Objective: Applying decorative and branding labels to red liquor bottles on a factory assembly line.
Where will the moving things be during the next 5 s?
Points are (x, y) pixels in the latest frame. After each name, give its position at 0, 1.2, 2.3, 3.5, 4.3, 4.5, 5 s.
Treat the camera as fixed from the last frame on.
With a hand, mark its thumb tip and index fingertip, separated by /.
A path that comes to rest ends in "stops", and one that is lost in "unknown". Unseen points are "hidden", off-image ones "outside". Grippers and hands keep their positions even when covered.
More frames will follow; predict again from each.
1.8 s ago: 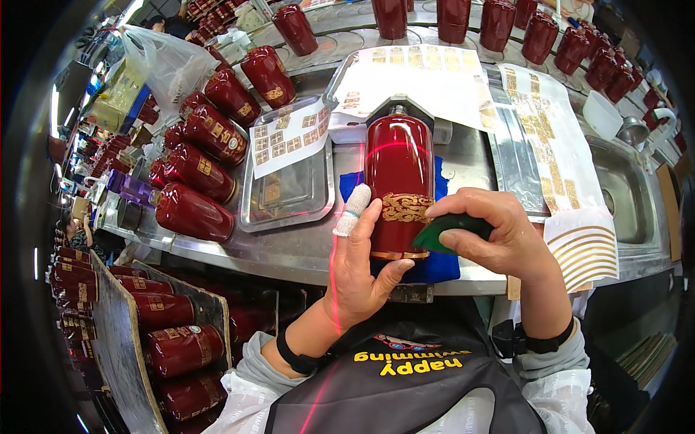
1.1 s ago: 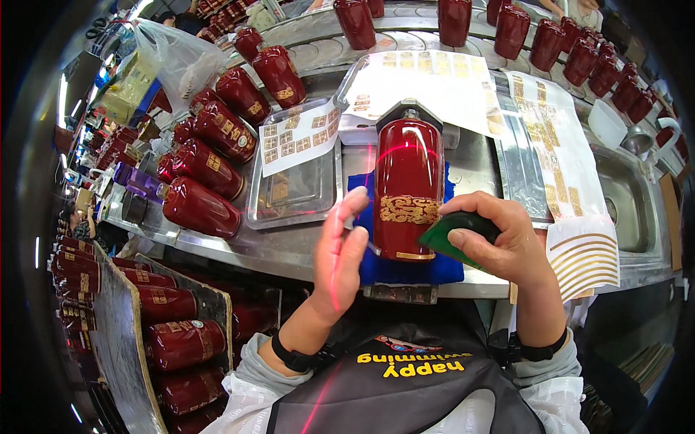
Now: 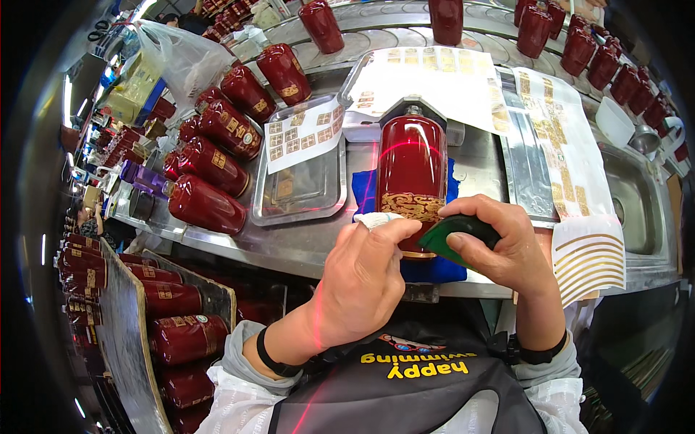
green plastic scraper: (456, 238) (428, 218) (460, 246) (451, 260) (437, 257) (456, 256) (458, 257)
left hand: (383, 260)/(410, 225) (380, 262)/(381, 228) (401, 251)/(388, 251) (359, 245)/(360, 226) (390, 251)/(374, 216) (385, 247)/(373, 213) (393, 250)/(371, 210)
right hand: (454, 241)/(447, 213) (431, 230)/(412, 208) (457, 274)/(435, 253) (443, 278)/(416, 255) (428, 278)/(403, 254) (442, 274)/(417, 250) unknown

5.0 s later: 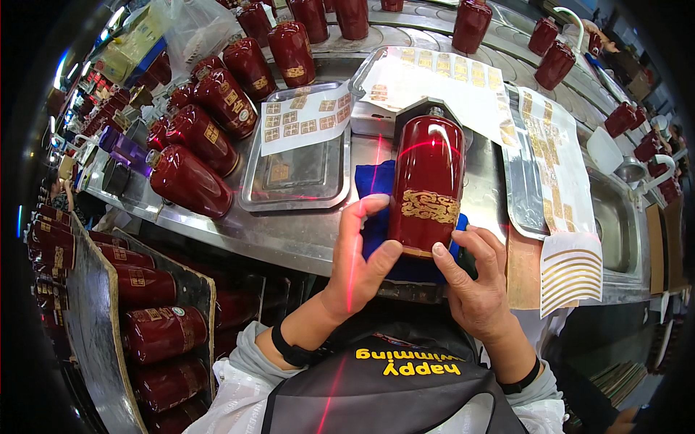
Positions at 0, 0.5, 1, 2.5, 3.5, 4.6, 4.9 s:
green plastic scraper: (465, 260) (465, 261) (466, 259) (465, 258) (457, 263) (450, 254) (456, 256)
left hand: (402, 248)/(381, 205) (405, 292)/(402, 249) (401, 284)/(405, 261) (403, 267)/(407, 241) (403, 267)/(405, 241) (409, 262)/(409, 208) (417, 252)/(417, 198)

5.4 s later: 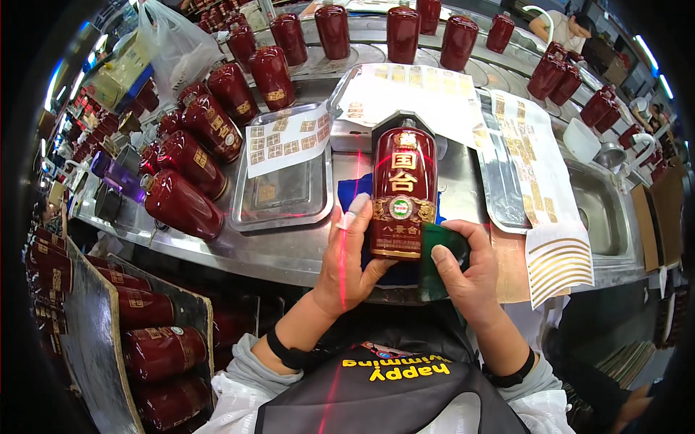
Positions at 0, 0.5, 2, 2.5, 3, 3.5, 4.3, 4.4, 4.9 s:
green plastic scraper: (441, 258) (449, 256) (468, 257) (513, 233) (515, 229) (513, 225) (509, 226) (506, 222) hidden
square gold character decal: hidden hidden hidden hidden hidden hidden hidden (359, 108) (406, 184)
left hand: (394, 263)/(370, 204) (422, 260)/(405, 191) (402, 262)/(379, 200) (338, 126)/(343, 107) (298, 126)/(307, 125) (310, 114)/(308, 105) (317, 100)/(309, 101) (347, 102)/(348, 108) (392, 173)/(385, 170)
right hand: (436, 250)/(445, 227) (442, 248)/(453, 225) (465, 250)/(468, 223) (517, 224)/(514, 203) (520, 220)/(511, 208) (520, 216)/(512, 202) (507, 216)/(499, 199) (503, 212)/(494, 196) (433, 221)/(432, 181)

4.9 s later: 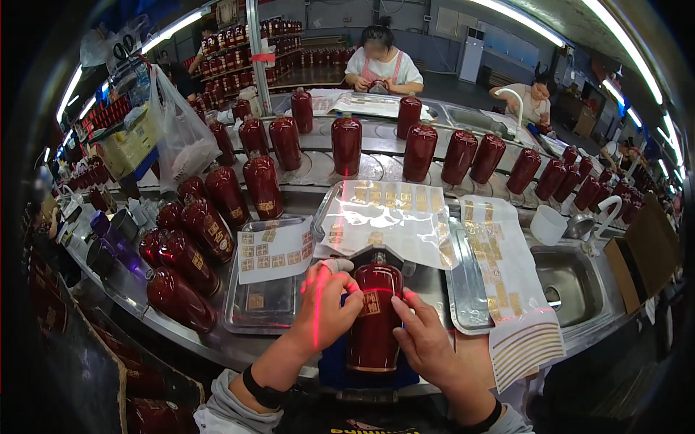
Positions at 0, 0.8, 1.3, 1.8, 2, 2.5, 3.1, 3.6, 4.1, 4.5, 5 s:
green plastic scraper: hidden hidden hidden hidden hidden hidden hidden hidden hidden (404, 296) (394, 266)
square gold character decal: (370, 303) (376, 297) stops
left hand: (358, 294)/(353, 291) (378, 374)/(343, 303) (366, 308)/(343, 272) (374, 294)/(351, 265) (364, 292)/(351, 268) unknown
right hand: (394, 332)/(392, 301) (406, 320)/(404, 291) (391, 337)/(387, 301) (389, 331)/(387, 296) (390, 331)/(388, 297) (392, 327)/(392, 293) (389, 330)/(387, 297) (389, 330)/(388, 297) (389, 328)/(389, 294) (401, 284)/(401, 268) (398, 270)/(396, 261)

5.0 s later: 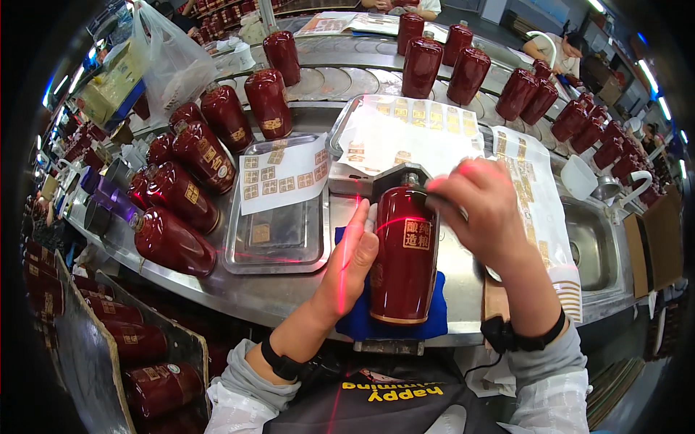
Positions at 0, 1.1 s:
green plastic scraper: (437, 199) (433, 175)
left hand: (369, 234)/(372, 203) (378, 222)/(366, 181)
right hand: (439, 203)/(440, 192) (424, 192)/(430, 179)

